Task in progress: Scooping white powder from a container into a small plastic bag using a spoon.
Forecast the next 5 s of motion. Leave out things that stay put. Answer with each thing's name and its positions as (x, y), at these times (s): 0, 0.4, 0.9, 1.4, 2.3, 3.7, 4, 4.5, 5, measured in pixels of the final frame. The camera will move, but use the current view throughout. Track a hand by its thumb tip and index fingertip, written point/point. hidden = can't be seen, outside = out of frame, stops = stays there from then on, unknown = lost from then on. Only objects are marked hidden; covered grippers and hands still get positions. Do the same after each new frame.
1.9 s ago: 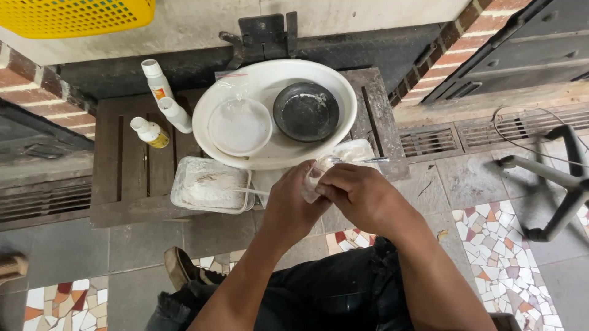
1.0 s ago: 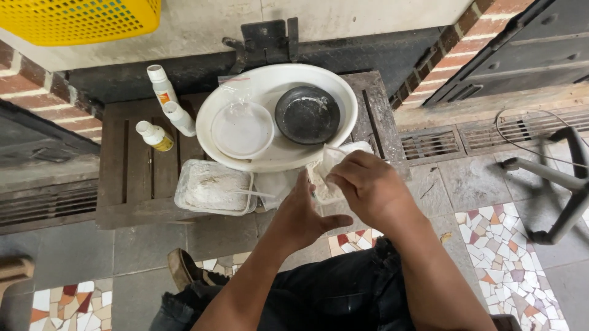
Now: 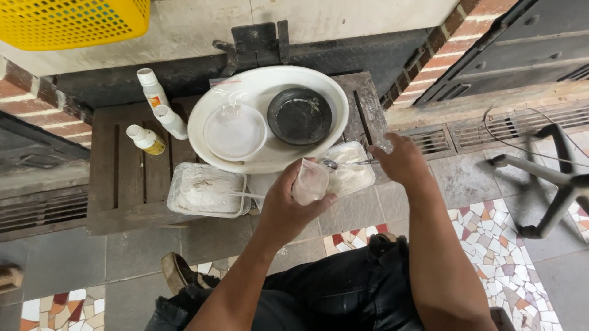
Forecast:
small clear plastic zip bag: (310, 182) (303, 179) (301, 177) (299, 175) (300, 174) (301, 176) (307, 179) (311, 183) (313, 185)
metal spoon: (350, 163) (346, 164) (340, 154) (338, 152) (337, 153) (344, 154) (355, 152) (382, 146) (339, 171)
left hand: (332, 199)/(309, 160) (326, 195)/(303, 157) (327, 192)/(300, 151) (323, 190)/(298, 149) (321, 189)/(298, 152) (325, 190)/(301, 149) (326, 194)/(305, 156) (331, 197)/(311, 158) (333, 198)/(314, 158)
right hand: (372, 151)/(385, 138) (365, 160)/(370, 157) (345, 145)/(350, 144) (350, 136)/(341, 141) (354, 136)/(347, 142) (367, 136)/(359, 141) (382, 131)/(374, 134) (429, 120)/(417, 118) (351, 178)/(341, 173)

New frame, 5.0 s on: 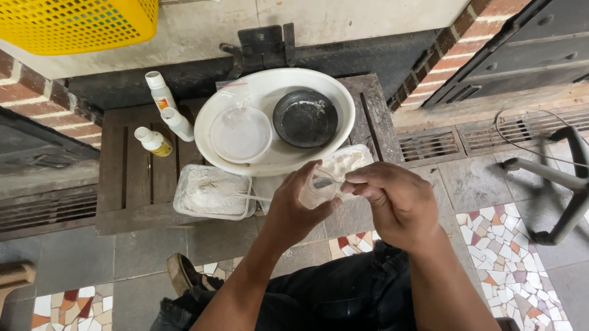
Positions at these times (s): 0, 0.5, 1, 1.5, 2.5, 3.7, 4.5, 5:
small clear plastic zip bag: (318, 188) (299, 176) (302, 176) (301, 175) (301, 176) (306, 178) (315, 188) (303, 180)
metal spoon: (339, 181) (352, 157) (341, 155) (347, 160) (342, 159) (362, 156) (334, 185) (358, 157)
left hand: (337, 202)/(318, 161) (320, 190)/(296, 153) (323, 190)/(299, 153) (323, 190)/(296, 153) (323, 190)/(295, 156) (324, 193)/(300, 156) (333, 200)/(315, 163) (323, 192)/(298, 158)
right hand: (355, 183)/(345, 178) (381, 135)/(371, 138) (363, 135)/(356, 140) (365, 135)/(357, 144) (364, 141)/(359, 145) (391, 134)/(385, 135) (348, 187)/(340, 187) (386, 134)/(378, 135)

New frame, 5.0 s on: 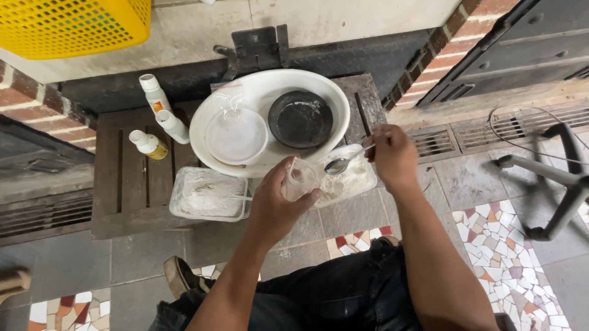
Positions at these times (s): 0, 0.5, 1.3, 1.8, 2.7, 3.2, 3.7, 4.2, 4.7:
small clear plastic zip bag: (299, 180) (300, 180) (295, 176) (296, 177) (296, 176) (306, 184) (310, 185) (301, 181) (302, 180)
metal spoon: (354, 156) (350, 158) (340, 160) (333, 159) (338, 159) (378, 148) (329, 185) (363, 152) (359, 152)
left hand: (319, 192)/(294, 158) (322, 194)/(295, 160) (319, 193)/(288, 157) (321, 191)/(289, 158) (317, 189)/(289, 155) (326, 197)/(302, 161) (330, 199)/(306, 162) (320, 190)/(293, 157) (321, 191)/(294, 158)
right hand: (381, 133)/(373, 135) (368, 134)/(360, 144) (361, 137)/(357, 143) (351, 140)/(349, 143) (360, 139)/(357, 142) (420, 123)/(411, 117) (346, 186)/(334, 180) (395, 131)/(389, 130) (382, 133)/(373, 139)

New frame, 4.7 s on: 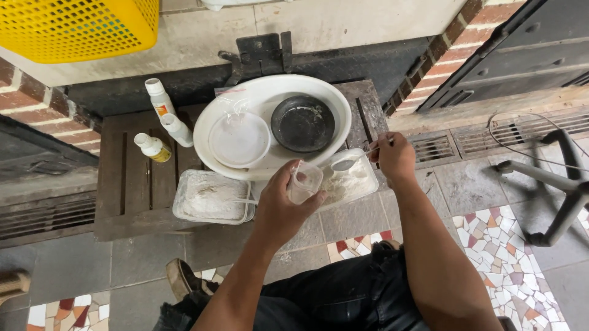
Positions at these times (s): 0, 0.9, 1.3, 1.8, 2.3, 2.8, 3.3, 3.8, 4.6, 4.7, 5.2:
metal spoon: (361, 156) (361, 155) (366, 155) (373, 158) (348, 172) (370, 150) (370, 153) stops
left hand: (324, 194)/(297, 161) (325, 194)/(298, 161) (326, 196)/(299, 162) (332, 201)/(308, 168) (331, 199)/(308, 166) (328, 197)/(302, 164) stops
right hand: (383, 137)/(374, 144) (383, 139)/(378, 143) (391, 134)/(386, 137) (417, 131)/(408, 125) (383, 164)/(377, 171) (401, 133)/(395, 134) (395, 135)/(389, 138) stops

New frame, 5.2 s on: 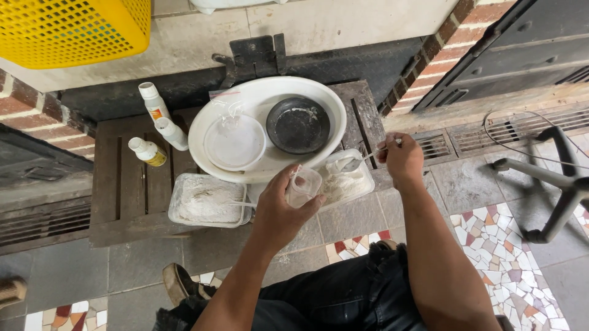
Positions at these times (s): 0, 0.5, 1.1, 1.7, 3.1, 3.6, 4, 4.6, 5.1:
small clear plastic zip bag: (304, 187) (305, 189) (309, 190) (298, 183) (298, 184) (303, 187) (308, 189) (289, 179) (292, 179)
metal spoon: (366, 156) (376, 153) (324, 182) (353, 158) (354, 158) (369, 155) (336, 176) (335, 168) (334, 167)
left hand: (322, 198)/(296, 165) (326, 200)/(302, 169) (325, 202)/(303, 170) (316, 193)/(291, 164) (316, 194)/(291, 164) (321, 198)/(297, 167) (324, 201)/(303, 170) (311, 188)/(283, 161) (312, 188)/(286, 161)
right hand: (392, 137)/(387, 140) (418, 124)/(408, 120) (335, 184)/(327, 184) (377, 136)/(370, 140) (375, 139)/(371, 141) (413, 127)/(404, 121) (353, 172)/(349, 163) (358, 144)/(350, 146) (353, 144)/(346, 150)

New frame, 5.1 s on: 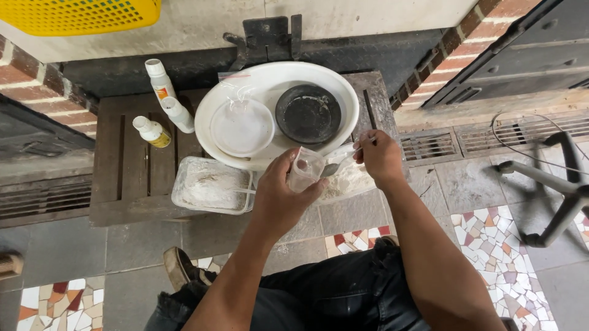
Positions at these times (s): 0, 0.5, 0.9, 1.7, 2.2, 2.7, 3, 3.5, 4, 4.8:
small clear plastic zip bag: (305, 170) (305, 171) (305, 170) (305, 171) (313, 178) (323, 182) (312, 176) stops
metal spoon: (344, 160) (340, 157) (347, 158) (351, 158) (388, 149) (346, 175) (394, 146) (352, 154) (352, 155) (358, 153)
left hand: (326, 180)/(299, 150) (325, 182)/(299, 151) (324, 183)/(298, 152) (326, 182)/(300, 152) (332, 191)/(308, 158) (336, 195)/(318, 161) (329, 187)/(306, 154) stops
right hand: (365, 138)/(358, 143) (363, 141)/(359, 143) (370, 139)/(365, 143) (376, 137)/(372, 141) (435, 127)/(427, 120) (361, 179)/(353, 170) (449, 128)/(446, 125) (375, 135)/(370, 139) (375, 137)/(370, 141) (381, 135)/(378, 139)

